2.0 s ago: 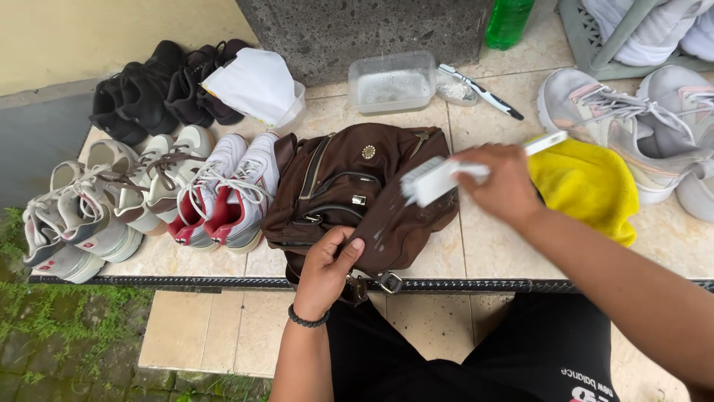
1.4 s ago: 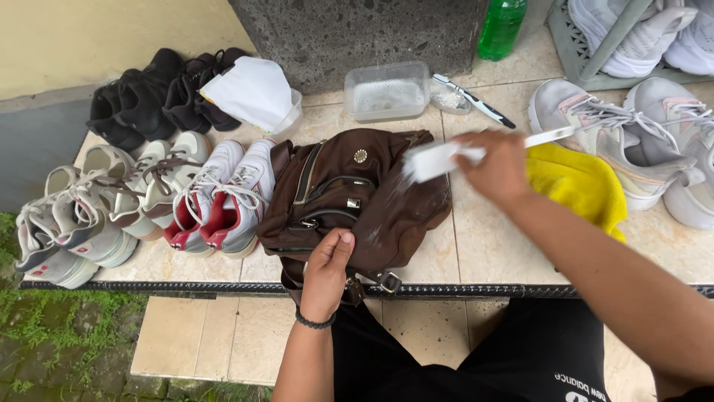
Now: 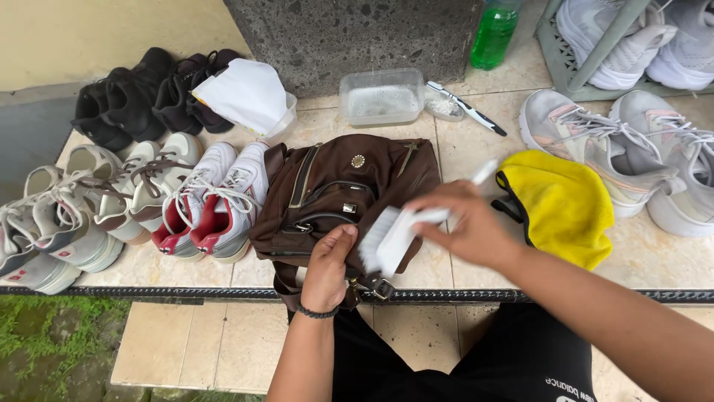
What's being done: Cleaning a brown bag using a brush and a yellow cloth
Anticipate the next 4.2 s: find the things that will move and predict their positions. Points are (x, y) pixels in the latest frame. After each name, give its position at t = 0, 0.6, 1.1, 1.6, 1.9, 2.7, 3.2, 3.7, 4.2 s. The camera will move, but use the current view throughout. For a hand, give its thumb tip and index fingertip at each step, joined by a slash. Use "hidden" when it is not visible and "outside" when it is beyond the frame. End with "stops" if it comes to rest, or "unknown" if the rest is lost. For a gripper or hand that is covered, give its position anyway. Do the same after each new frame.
white scrubbing brush: (424, 219) (501, 159) (430, 216) (412, 211) (481, 161) (433, 199) (437, 199) (463, 172) (486, 161)
left hand: (350, 231)/(358, 232) (345, 269)/(338, 247) (334, 207)/(340, 215) (320, 211)/(329, 224) (307, 217)/(319, 226) (365, 257)/(349, 235) (350, 262)/(338, 233) (338, 255)/(332, 234) (338, 251)/(332, 235)
right hand: (416, 225)/(406, 208) (489, 156)/(494, 141) (422, 225)/(424, 200) (400, 217)/(400, 198) (465, 157)/(466, 149) (422, 205)/(429, 202) (428, 204)/(425, 197) (448, 177)/(446, 168) (469, 164)/(465, 153)

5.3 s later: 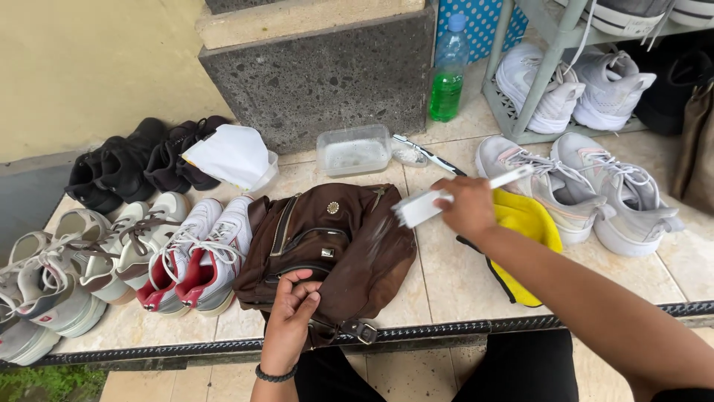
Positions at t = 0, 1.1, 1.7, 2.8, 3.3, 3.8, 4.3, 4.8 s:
white scrubbing brush: (451, 198) (380, 251) (417, 161) (376, 158) (371, 162) (357, 162) stops
yellow and grey cloth: (520, 237) (520, 237) (520, 237) (520, 237) (520, 237) (520, 237) (514, 243) (479, 251)
left hand: (316, 294)/(310, 275) (331, 294)/(321, 273) (329, 275)/(333, 253) stops
right hand: (439, 201)/(433, 189) (379, 260)/(372, 246) (413, 165)/(417, 150) (370, 164)/(373, 151) (366, 169)/(371, 156) (370, 176)/(369, 158) (471, 234)/(488, 208) (502, 208)/(504, 218)

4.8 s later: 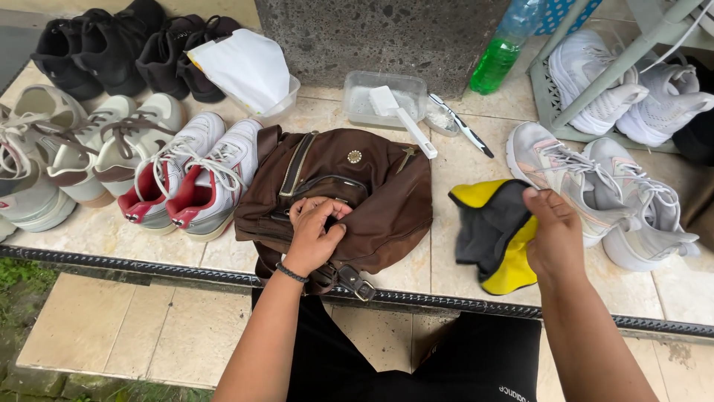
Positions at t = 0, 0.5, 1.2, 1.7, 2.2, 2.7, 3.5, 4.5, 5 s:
yellow and grey cloth: (499, 232) (434, 237) (442, 212) (453, 191) (458, 197) (460, 201) (460, 209) (467, 253) (456, 230)
left hand: (342, 225)/(350, 207) (385, 218)/(376, 209) (390, 228)/(383, 227) (389, 230)/(384, 227) (389, 227)/(383, 225) (384, 227)/(379, 227) stops
right hand: (535, 194)/(534, 205) (454, 195)/(453, 197) (425, 188)/(420, 198) (432, 154)/(423, 169) (420, 151)/(427, 161) (432, 157)/(433, 153) (410, 195)/(417, 182) (459, 228)/(458, 245) (411, 214)/(410, 201)

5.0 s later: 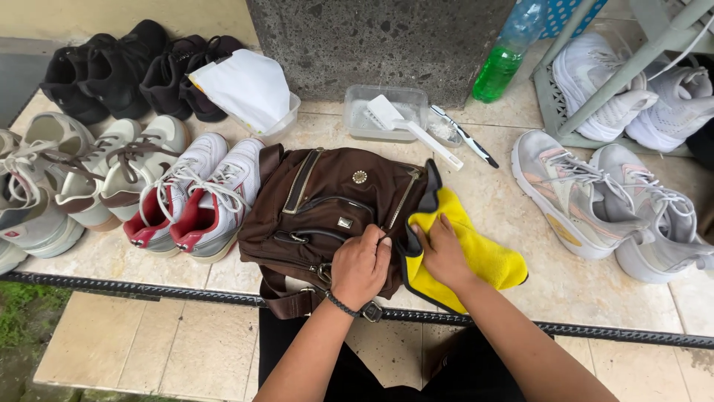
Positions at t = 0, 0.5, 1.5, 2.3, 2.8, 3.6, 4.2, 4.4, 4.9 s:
yellow and grey cloth: (460, 246) (456, 261) (442, 249) (456, 253) (430, 274) (424, 276) (447, 278) (473, 263) (436, 287)
left hand: (387, 239)/(382, 240) (380, 241)/(376, 245) (379, 244)/(375, 248) (384, 279)/(357, 244) (378, 290)/(367, 272) (335, 301)/(343, 305) (357, 307)/(342, 280) (357, 303)/(344, 270) (369, 315)/(363, 283)
right hand: (414, 228)/(413, 214) (462, 231)/(465, 252) (409, 201)/(420, 174) (481, 216)/(455, 219) (395, 267)/(381, 243) (395, 272)/(385, 276) (474, 250)/(470, 238) (537, 246)/(502, 217) (420, 246)/(424, 240)

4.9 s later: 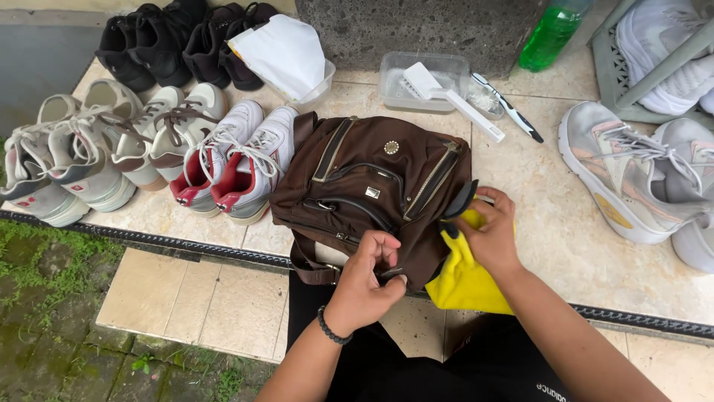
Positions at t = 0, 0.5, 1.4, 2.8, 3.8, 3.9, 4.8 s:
yellow and grey cloth: (469, 259) (470, 248) (476, 247) (481, 234) (480, 246) (482, 248) (487, 254)
left hand: (399, 278)/(395, 246) (406, 222)/(404, 230) (407, 218)/(408, 230) (427, 173)/(420, 179) (430, 182)/(423, 189) (439, 181)/(427, 183) (443, 143)/(439, 133)
right hand: (454, 217)/(458, 211) (481, 204)/(481, 205) (440, 215)/(435, 221) (460, 164)/(455, 157) (444, 199)/(437, 188) (447, 208)/(442, 198) (477, 209)/(479, 199)

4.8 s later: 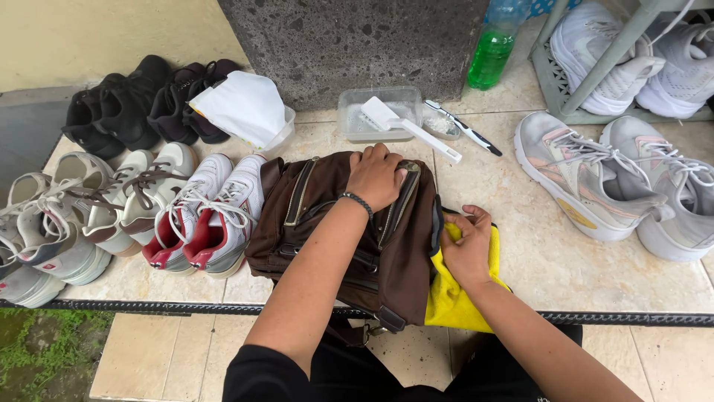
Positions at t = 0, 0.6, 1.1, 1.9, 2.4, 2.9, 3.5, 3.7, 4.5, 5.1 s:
yellow and grey cloth: (462, 272) (453, 244) (454, 247) (465, 251) (466, 249) (458, 254) (458, 230) (459, 244) (444, 249) (447, 244)
left hand: (403, 171)/(398, 161) (376, 145)/(384, 144) (379, 145)/(387, 147) (405, 177)/(397, 169) (403, 176)/(395, 172) (402, 172)/(394, 171) (397, 174)/(394, 167) (402, 172)/(396, 170) stops
right hand: (445, 229)/(446, 219) (398, 184)/(414, 157) (411, 177)/(413, 163) (408, 206)/(417, 194) (415, 219)/(413, 199) (399, 273)/(390, 257) (389, 206)/(415, 184) (395, 218)/(422, 185) (377, 249)/(398, 200) (403, 264)/(404, 231)

